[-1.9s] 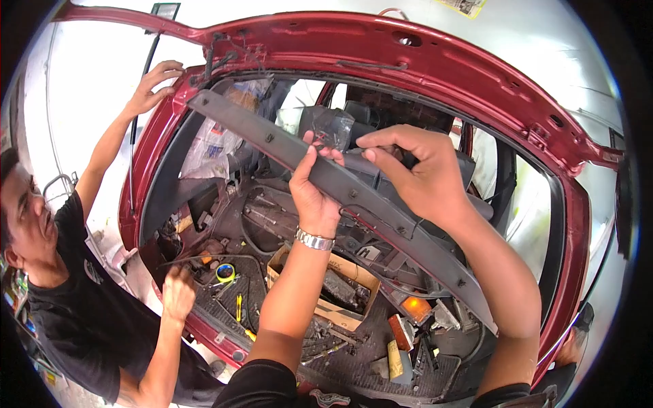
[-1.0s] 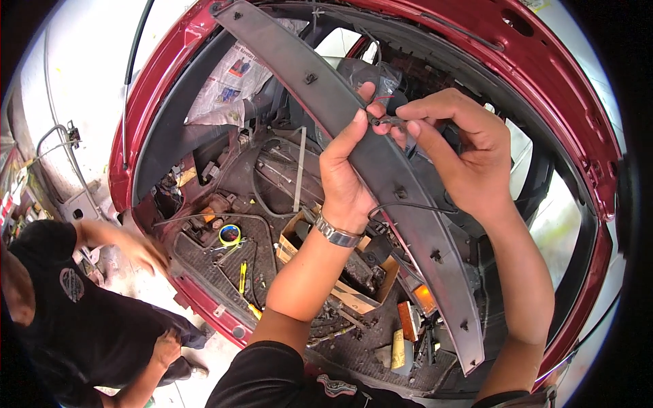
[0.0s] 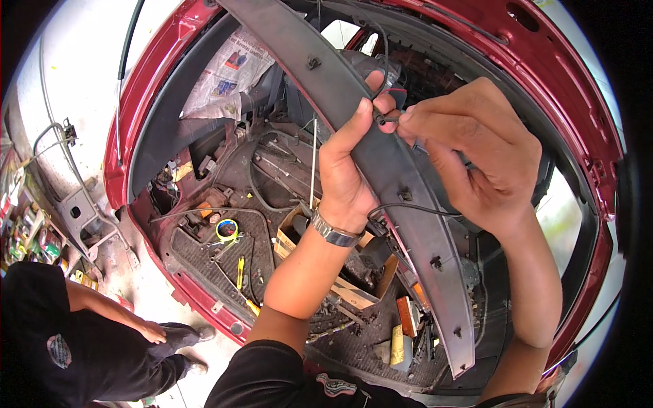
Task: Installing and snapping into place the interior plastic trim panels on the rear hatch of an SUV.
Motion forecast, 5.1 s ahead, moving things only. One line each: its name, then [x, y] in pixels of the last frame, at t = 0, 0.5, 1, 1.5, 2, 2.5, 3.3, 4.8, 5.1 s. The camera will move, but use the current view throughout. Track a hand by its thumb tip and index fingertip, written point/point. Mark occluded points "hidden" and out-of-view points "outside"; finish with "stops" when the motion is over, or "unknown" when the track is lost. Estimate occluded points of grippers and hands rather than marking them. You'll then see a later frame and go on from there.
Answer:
long grey plastic trim panel: [386, 166] [389, 164] [392, 160] [404, 155] [388, 129] [376, 137] [370, 126] [364, 132] [379, 159]
thin black cable with connector and red lead: [388, 119] [391, 111] [396, 108] [396, 108] [403, 92] [416, 65] [411, 67] [401, 76] [410, 93]
left hand: [357, 103]/[373, 75] [368, 94]/[374, 73] [372, 91]/[369, 74] [378, 94]/[374, 74] [307, 64]/[369, 48] [353, 64]/[373, 67] [355, 53]/[387, 56] [337, 75]/[365, 69] [348, 72]/[384, 73]
right hand: [434, 134]/[415, 121] [438, 127]/[420, 115] [441, 131]/[424, 117] [427, 142]/[420, 129] [419, 126]/[421, 106] [444, 87]/[443, 73] [436, 84]/[437, 71] [451, 288]/[476, 232] [478, 279]/[498, 245]

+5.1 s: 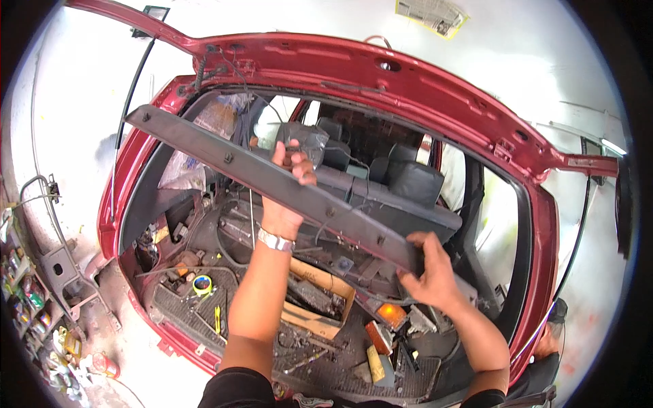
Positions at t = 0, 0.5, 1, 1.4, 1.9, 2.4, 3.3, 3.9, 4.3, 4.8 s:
long grey plastic trim panel: [296, 198] [349, 264] [341, 285] [306, 291] [322, 240] [340, 93] [320, 169] [305, 295] [262, 303] [265, 300]
white rod taped to a black wire: [252, 219] [252, 219] [252, 219] [252, 219] [252, 219] [252, 219] [249, 219] [203, 186] [247, 228] [356, 245]
thin black cable with connector and red lead: [311, 151] [287, 164] [264, 176] [247, 186] hidden hidden [309, 149] hidden hidden hidden
left hand: [271, 146]/[292, 142] [252, 269]/[269, 268] [199, 384]/[202, 383] [203, 387]/[205, 389] [219, 373]/[224, 371] [257, 335]/[265, 328] [313, 96]/[340, 102] [241, 163]/[244, 145] [247, 169]/[229, 166] [327, 169]/[300, 123]
right hand: [406, 272]/[413, 239] [403, 303]/[415, 266] [392, 321]/[403, 287] [384, 333]/[397, 301] [426, 302]/[435, 266] [486, 176]/[492, 166] [531, 238]/[536, 225] [469, 337]/[479, 319] [416, 349]/[422, 331] [400, 368]/[412, 368]

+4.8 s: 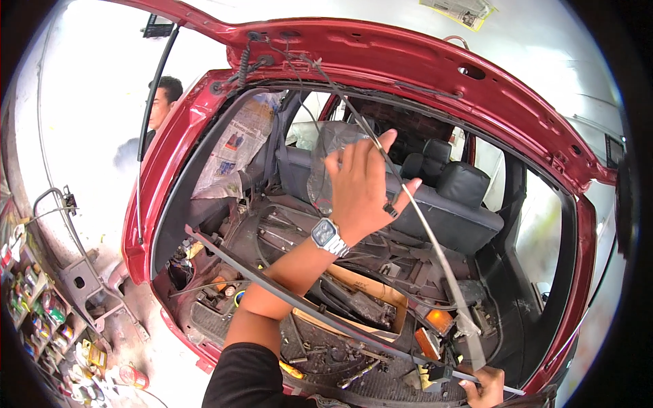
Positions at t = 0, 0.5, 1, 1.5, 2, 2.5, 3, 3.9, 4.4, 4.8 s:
long grey plastic trim panel: [326, 321] [358, 267] [364, 258] [387, 291] [397, 302] [420, 268] [418, 226] [421, 222] [372, 288] [366, 332]
white rod taped to a black wire: [446, 270] [389, 288] [426, 275] [394, 294] [469, 250] [463, 236] [468, 235] [475, 233] [476, 199] [397, 219]
thin black cable with connector and red lead: hidden hidden [392, 212] [392, 212] [392, 212] hidden hidden hidden [411, 194] hidden
left hand: [410, 185]/[386, 133] [366, 198]/[365, 165] [309, 247]/[313, 238] [355, 211]/[363, 203] [397, 176]/[393, 173] [394, 184]/[384, 177] [400, 190]/[390, 179] [405, 188]/[393, 175] [407, 156]/[410, 152] [354, 189]/[365, 186]
right hand: [464, 379]/[473, 378] [483, 360]/[487, 351] [480, 356]/[485, 344] [481, 367]/[490, 353] [480, 367]/[492, 348] [492, 325]/[507, 295] [500, 288]/[510, 268] [504, 283]/[515, 263] [481, 325]/[492, 299] [480, 350]/[486, 326]

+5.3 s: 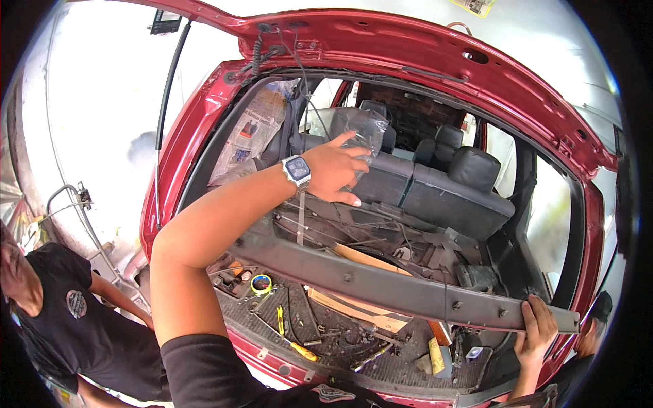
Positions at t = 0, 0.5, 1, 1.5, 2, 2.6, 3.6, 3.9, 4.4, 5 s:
long grey plastic trim panel: [372, 283] [380, 240] [552, 151] [489, 164] [381, 293] [482, 239] [488, 261] [488, 255] [471, 247] [464, 260]
white rod taped to a black wire: [301, 219] [301, 187] [335, 211] [381, 208] [427, 176] [411, 193] [445, 198] [431, 229] [463, 226] [470, 205]
thin black cable with connector and red lead: hidden hidden [375, 179] [374, 163] [366, 163] [373, 177] [387, 180] [386, 179] [389, 169] [424, 173]
left hand: [352, 205]/[339, 190] [295, 72]/[301, 55] [299, 83]/[310, 65] [325, 53]/[317, 46] [324, 42]/[311, 42] [275, 72]/[271, 67] [346, 142]/[346, 133] [355, 142]/[360, 133] [386, 138]/[389, 122] [431, 147]/[431, 142]
right hand: [519, 330]/[527, 304] [545, 321]/[553, 300] [544, 333]/[546, 320] [492, 363]/[497, 355] [469, 373]/[467, 376] [515, 342]/[520, 342] [519, 362]/[520, 369] [519, 364]/[521, 368] [517, 356]/[519, 358] [509, 358]/[512, 362]

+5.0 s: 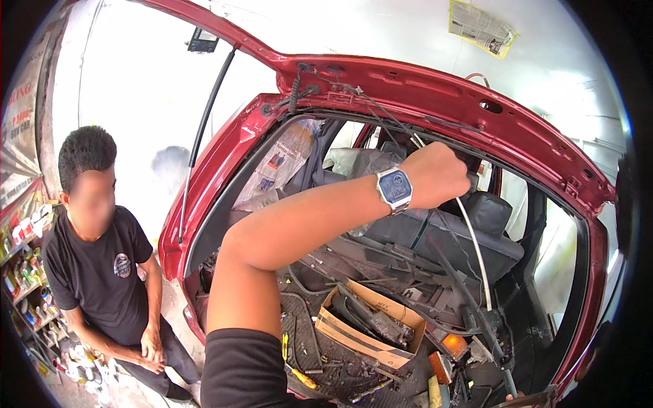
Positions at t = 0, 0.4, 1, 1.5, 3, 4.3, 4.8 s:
long grey plastic trim panel: [471, 301] [452, 307] [447, 317] [454, 308] [439, 317] [426, 322] [418, 322]
white rod taped to a black wire: [477, 245] [473, 269] [525, 190] [536, 158] [495, 255] [468, 257] [464, 261]
thin black cable with connector and red lead: [439, 216] [436, 224] [476, 179] [480, 160] hidden [418, 222] [408, 236]
left hand: [446, 191]/[447, 187] [434, 203]/[446, 215] [497, 161]/[494, 155] [492, 136]/[494, 131] [456, 218]/[458, 214] [410, 220]/[430, 160] [407, 227]/[429, 174]
right hand: [508, 395]/[511, 399] [499, 398]/[502, 399] [494, 405]/[500, 401] outside [484, 406]/outside [472, 405]/outside [471, 405]/outside

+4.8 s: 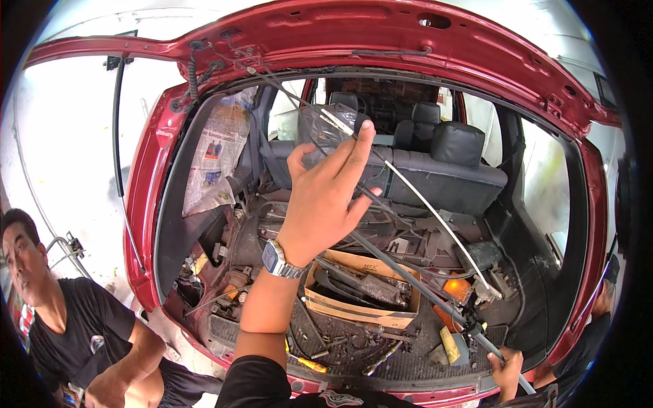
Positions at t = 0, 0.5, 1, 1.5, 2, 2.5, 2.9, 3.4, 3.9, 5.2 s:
white rod taped to a black wire: [443, 222] [450, 223] [422, 217] [340, 254] [368, 246] [448, 153] [469, 129] [474, 120] [469, 114] [449, 129]
thin black cable with connector and red lead: [369, 196] [350, 197] [330, 198] stops
left hand: [361, 191]/[368, 121] [364, 190]/[386, 127] [314, 84]/[296, 60] [243, 69]/[225, 56] [273, 64]/[273, 56] [292, 35]/[292, 28] [287, 33]/[284, 29] [284, 30]/[280, 31] [284, 32]/[280, 32] [290, 32]/[281, 29]
right hand: [490, 355]/[498, 361] [489, 358]/[498, 359] [489, 355]/[499, 360] [488, 347]/[492, 347] [483, 348]/[494, 353] [482, 356]/[488, 354] [480, 355]/[484, 354] [479, 354]/[487, 356] [478, 350]/[482, 348] [501, 333]/[509, 328]

